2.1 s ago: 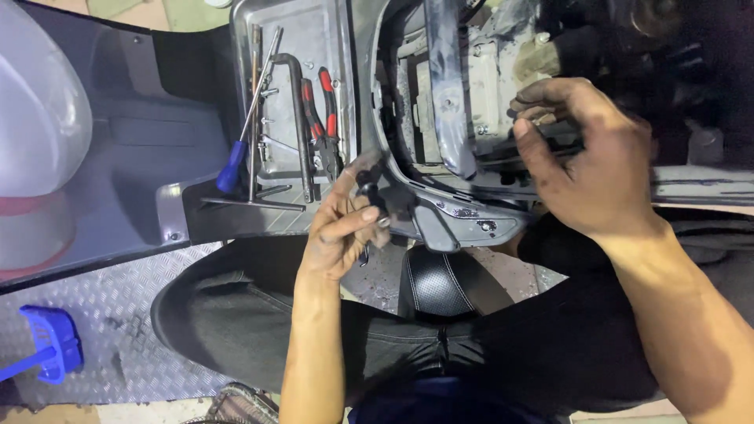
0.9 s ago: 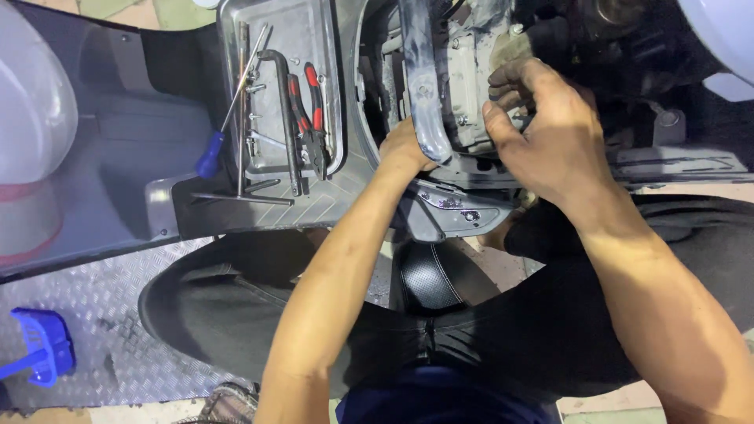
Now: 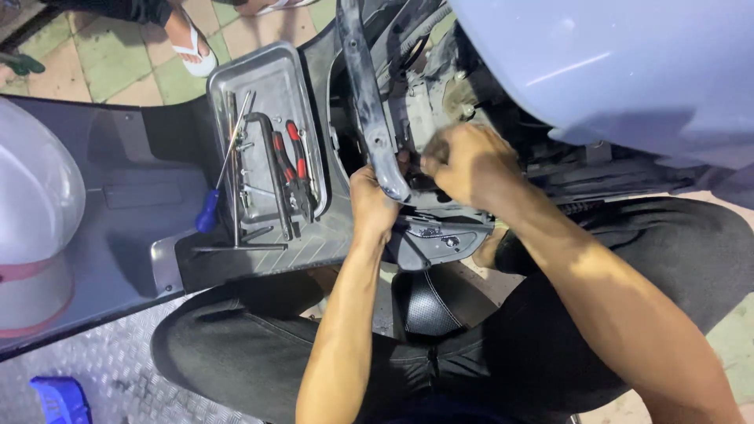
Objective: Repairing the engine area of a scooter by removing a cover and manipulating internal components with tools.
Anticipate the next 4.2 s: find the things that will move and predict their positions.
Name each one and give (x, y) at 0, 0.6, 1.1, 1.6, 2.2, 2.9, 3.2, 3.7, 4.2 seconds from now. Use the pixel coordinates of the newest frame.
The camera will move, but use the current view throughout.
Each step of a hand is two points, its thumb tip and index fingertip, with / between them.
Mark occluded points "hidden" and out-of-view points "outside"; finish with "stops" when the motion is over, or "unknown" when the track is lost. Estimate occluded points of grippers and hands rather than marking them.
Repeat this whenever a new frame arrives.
small metal socket wrench: (413, 160) (407, 140) (406, 140) (405, 135) (407, 137) (401, 128) (397, 125) (397, 122) (404, 124)
left hand: (410, 152)/(406, 173) (402, 171)/(397, 183) (401, 171)/(398, 184) (414, 166)/(408, 174) (404, 164)/(397, 173) (404, 145)/(396, 155) (388, 142)/(385, 150) (387, 136)/(386, 142) (359, 181)/(364, 168)
right hand: (427, 165)/(429, 158) (432, 141)/(409, 123) (436, 140)/(413, 126) (430, 144)/(412, 128) (432, 142)/(413, 128) (433, 141)/(409, 126) (431, 140)/(410, 127) (435, 143)/(412, 128) (435, 149)/(410, 113)

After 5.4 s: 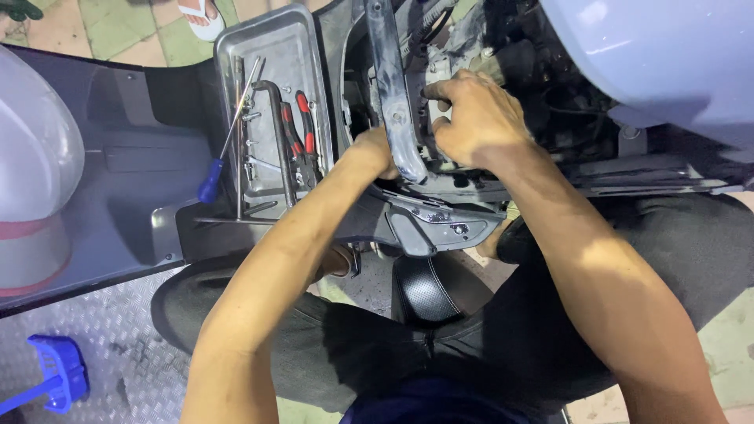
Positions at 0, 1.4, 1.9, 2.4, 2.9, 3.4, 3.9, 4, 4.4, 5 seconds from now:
left hand: (397, 151)/(402, 137) (397, 165)/(398, 141) (395, 174)/(403, 152) (401, 165)/(399, 137) (411, 146)/(409, 137) (404, 144)/(404, 142) (400, 167)/(403, 140) (398, 164)/(401, 138) (399, 161)/(403, 138) (398, 153)/(402, 133)

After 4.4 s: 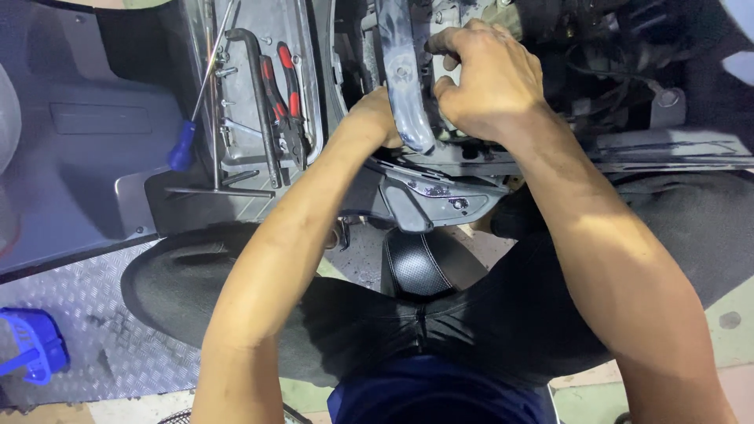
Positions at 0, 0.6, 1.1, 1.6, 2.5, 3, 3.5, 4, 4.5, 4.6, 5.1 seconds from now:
small metal socket wrench: (428, 68) (427, 70) (427, 68) (428, 68) (427, 68) (429, 66) (425, 74) hidden hidden hidden (419, 85)
left hand: (393, 128)/(397, 101) (392, 119)/(396, 96) (392, 119)/(396, 99) (393, 115)/(397, 99) (390, 106)/(393, 97) (386, 102)/(389, 97) (387, 102)/(389, 100) (379, 127)/(385, 121) (416, 106)/(411, 97) (427, 94)/(415, 95) (429, 100)/(415, 102)
right hand: (448, 85)/(433, 51) (446, 87)/(434, 48) (448, 87)/(434, 51) (451, 85)/(436, 49) (447, 84)/(436, 46) (451, 82)/(439, 44) (463, 75)/(440, 37) (488, 77)/(463, 38) (500, 84)/(497, 25) (498, 80)/(489, 28) (487, 91)/(482, 32)

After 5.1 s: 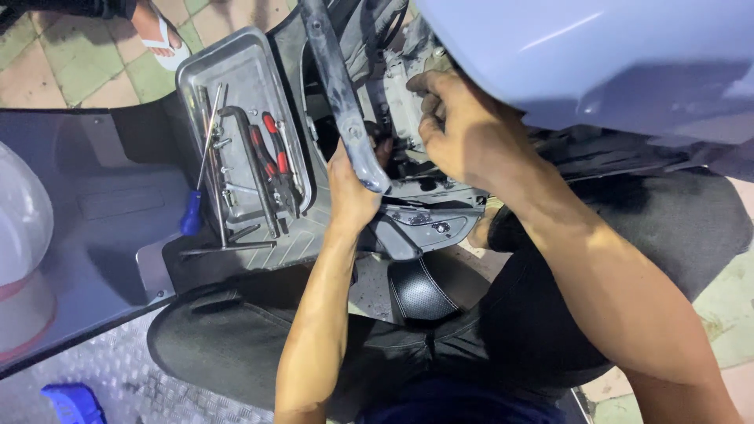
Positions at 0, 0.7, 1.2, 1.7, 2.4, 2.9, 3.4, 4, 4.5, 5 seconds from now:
small metal socket wrench: (375, 133) (381, 146) (339, 169) (342, 171) (338, 168) (335, 166) (340, 169) (341, 167) (339, 169) hidden
left hand: (386, 145)/(375, 148) (374, 174)/(374, 155) (365, 164)/(355, 157) (367, 169)/(351, 172) (353, 148)/(357, 171) (350, 165)/(342, 165) (363, 172)/(350, 168) (363, 166)/(352, 161) (364, 155)/(348, 166) (358, 152)/(363, 175)
right hand: (427, 132)/(415, 84) (399, 159)/(396, 145) (399, 156)/(395, 151) (394, 160)/(395, 145) (389, 168)/(390, 144) (413, 146)/(398, 143) (406, 154)/(401, 148) (407, 144)/(400, 135) unknown

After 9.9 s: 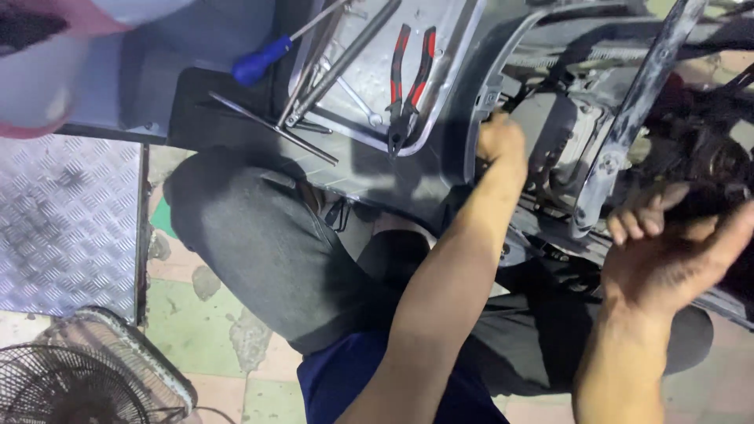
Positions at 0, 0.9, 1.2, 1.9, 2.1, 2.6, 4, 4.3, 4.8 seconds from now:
small metal socket wrench: (502, 104) (496, 94) (494, 94) (499, 62) hidden hidden hidden hidden hidden
left hand: (503, 131)/(501, 118) (503, 97)/(489, 102) (501, 96)/(491, 112) (490, 107)/(486, 108) (492, 110)/(487, 111) (508, 127)/(501, 132) (506, 114)/(486, 105) (509, 113)/(482, 102) (508, 116)/(481, 102)
right hand: (749, 205)/(678, 211) (684, 136)/(638, 144) (668, 135)/(633, 150) (495, 67)/(510, 60) (487, 74)/(484, 62) (501, 82)/(506, 80) (483, 98)/(483, 85) (476, 101)/(482, 89) (481, 101)/(488, 79)

